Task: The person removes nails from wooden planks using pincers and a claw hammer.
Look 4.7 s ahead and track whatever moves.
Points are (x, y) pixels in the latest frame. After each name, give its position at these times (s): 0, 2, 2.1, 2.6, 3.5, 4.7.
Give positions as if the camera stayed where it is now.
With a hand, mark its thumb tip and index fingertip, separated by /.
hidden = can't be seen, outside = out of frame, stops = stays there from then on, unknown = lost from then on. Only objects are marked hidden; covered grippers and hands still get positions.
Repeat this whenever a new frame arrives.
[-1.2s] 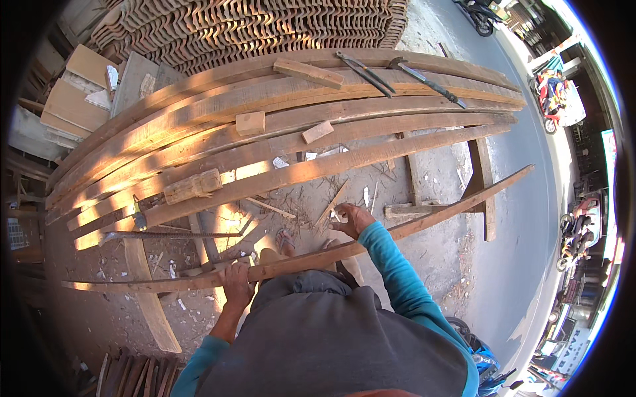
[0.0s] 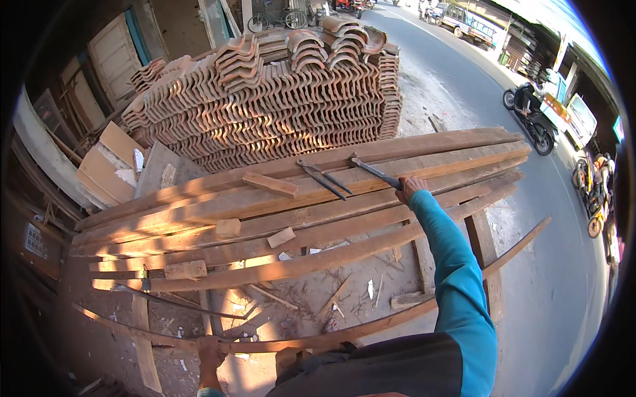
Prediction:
long wooden plank: (303, 342) (432, 307) (432, 307) (478, 272) (480, 263) (484, 279)
claw hammer: (378, 174) (500, 338) (496, 331) (490, 331) (491, 325) (550, 271)
left hand: (225, 355)/(221, 345) (449, 320)/(451, 306) (474, 309)/(477, 295) (492, 275)/(496, 255) (482, 273)/(482, 259) (514, 263)/(507, 254)
right hand: (399, 191)/(403, 184) (481, 352)/(482, 348) (478, 343)/(478, 341) (477, 342)/(475, 342) (480, 341)/(476, 341) (542, 286)/(539, 291)

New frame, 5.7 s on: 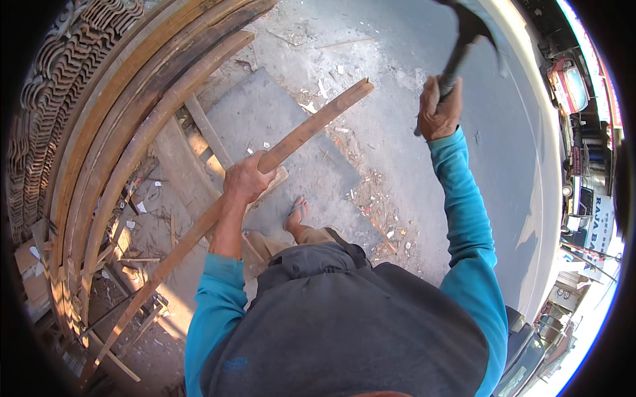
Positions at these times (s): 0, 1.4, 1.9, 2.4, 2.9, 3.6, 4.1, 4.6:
long wooden plank: (199, 230) (217, 237) (206, 236) (169, 273) (161, 279) (169, 267) (159, 292) (150, 296)
claw hammer: (454, 62) (473, 96) (388, 161) (362, 195) (347, 196) (342, 231) (330, 212) (237, 264)
left hand: (277, 172)/(264, 156) (277, 195)/(276, 162) (268, 189)/(266, 155) (286, 174)/(275, 156) (293, 178)/(278, 158) (199, 247)/(193, 226) (204, 264)/(187, 251) (193, 243)/(181, 238)
right hand: (426, 80)/(434, 82) (449, 116)/(459, 120) (394, 181)/(401, 181) (365, 211)/(370, 215) (351, 212)/(358, 216) (340, 247)/(345, 253) (327, 237)/(337, 236) (267, 284)/(269, 271)

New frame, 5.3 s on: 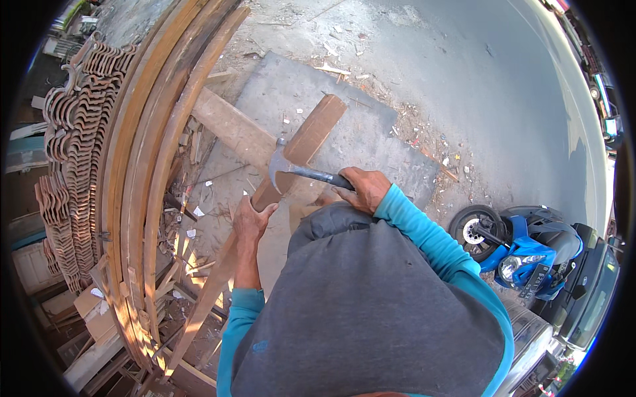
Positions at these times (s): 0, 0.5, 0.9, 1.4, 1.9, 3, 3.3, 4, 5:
long wooden plank: (225, 266) (242, 258) (244, 259) (244, 259) (243, 258) (241, 255) (241, 255) (251, 264) (257, 237)
claw hammer: (310, 174) (344, 158) (354, 149) (365, 144) (365, 116) (289, 128) (293, 129) (352, 134) (342, 179)
left hand: (276, 207)/(253, 200) (281, 214)/(261, 210) (283, 215)/(266, 214) (286, 216)/(270, 216) (285, 216)/(268, 214) (225, 176)/(269, 126) (237, 166)/(277, 123) (333, 179)/(307, 157) (317, 169)/(301, 156)
right hand: (340, 192)/(343, 178) (370, 175)/(376, 166) (378, 164)/(386, 155) (380, 168)/(389, 158) (377, 136)/(390, 138) (293, 176)/(286, 163) (298, 173)/(294, 162) (363, 154)/(371, 146) (372, 177)/(377, 163)

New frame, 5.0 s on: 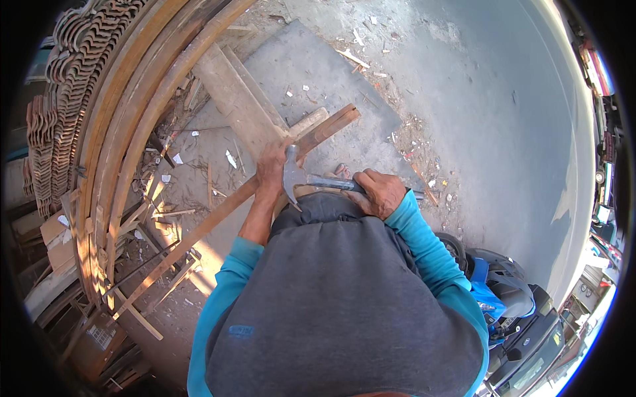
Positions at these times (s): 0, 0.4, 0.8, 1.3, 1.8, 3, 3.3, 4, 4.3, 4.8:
long wooden plank: (225, 208) (224, 206) (226, 205) (231, 202) (230, 201) (225, 196) (222, 208) (197, 198) stops
claw hammer: (323, 182) (367, 139) (384, 122) (398, 122) (393, 110) (372, 123) (368, 113) (270, 192) (239, 219) (205, 251)
left hand: (302, 160)/(291, 141) (302, 155)/(291, 142) (303, 154)/(292, 141) (303, 155)/(291, 140) (302, 154)/(290, 141) (300, 149)/(289, 134) (300, 156)/(287, 142) (273, 211)/(262, 206) (257, 268)/(262, 269) (275, 297)/(283, 296)
right hand: (353, 190)/(363, 177) (372, 164)/(386, 162) (384, 150)/(394, 154) (388, 146)/(398, 151) (388, 144)/(398, 150) (373, 152)/(385, 154) (374, 140)/(386, 140) (377, 198)/(385, 198) (345, 208)/(353, 204) (220, 259)/(222, 246)

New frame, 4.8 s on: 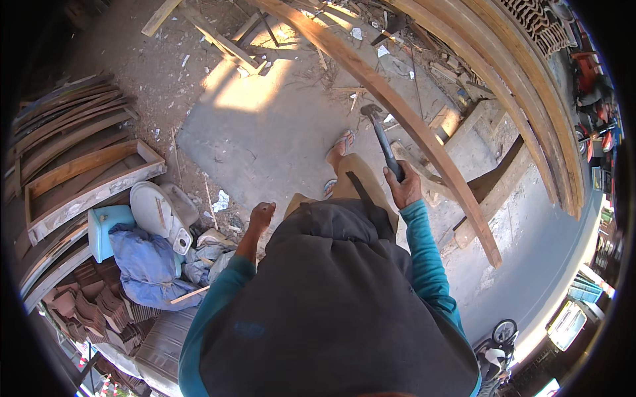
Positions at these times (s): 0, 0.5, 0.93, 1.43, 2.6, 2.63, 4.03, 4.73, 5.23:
long wooden plank: (383, 91) (383, 91) (383, 91) (383, 91) (383, 91) (383, 91) (383, 91) outside outside
claw hammer: (384, 142) (371, 99) (333, 60) (317, 30) outside outside outside outside outside
left hand: (273, 203)/(272, 210) (269, 179)/(271, 188) (240, 144)/(243, 152) (205, 130)/(207, 137) (164, 126)/(165, 132) (163, 125)/(165, 131) (135, 40)/(134, 46) outside outside
right hand: (386, 169)/(394, 167) (368, 122)/(377, 129) (336, 80)/(346, 85) (309, 48)/(320, 58) (194, 3)/(202, 8) (193, 5)/(201, 9) (162, 2)/(169, 3) outside outside

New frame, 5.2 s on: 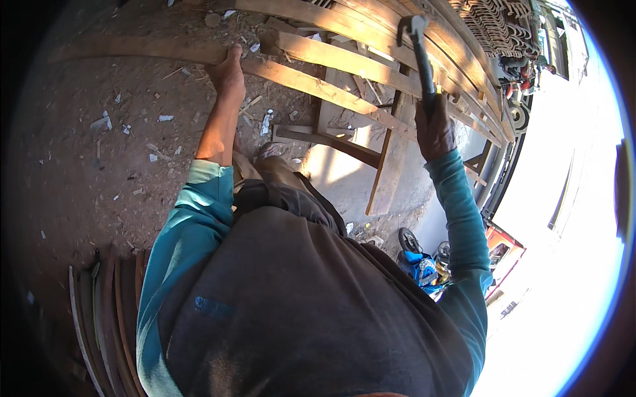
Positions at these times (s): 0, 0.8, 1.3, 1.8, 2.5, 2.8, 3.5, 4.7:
long wooden plank: (348, 101) (341, 102) (369, 111) (379, 118) (341, 115) (343, 116) (350, 119) (321, 126)
claw hammer: (423, 66) (382, 128) (361, 147) (354, 165) (369, 191) (364, 189) (376, 182) (390, 170)
left hand: (238, 45)/(221, 45) (228, 46)/(216, 48) (229, 53)/(225, 66) (243, 83)/(247, 57) (258, 99)/(234, 81) (265, 92)/(240, 87) (231, 114)/(239, 84) (244, 125)/(245, 105)
right hand: (420, 109)/(428, 106) (385, 160)/(393, 159) (350, 168)/(357, 168) (339, 180)/(342, 181) (355, 194)/(351, 200) (349, 193)/(343, 197) (361, 190)/(356, 192) (389, 199)/(393, 193)

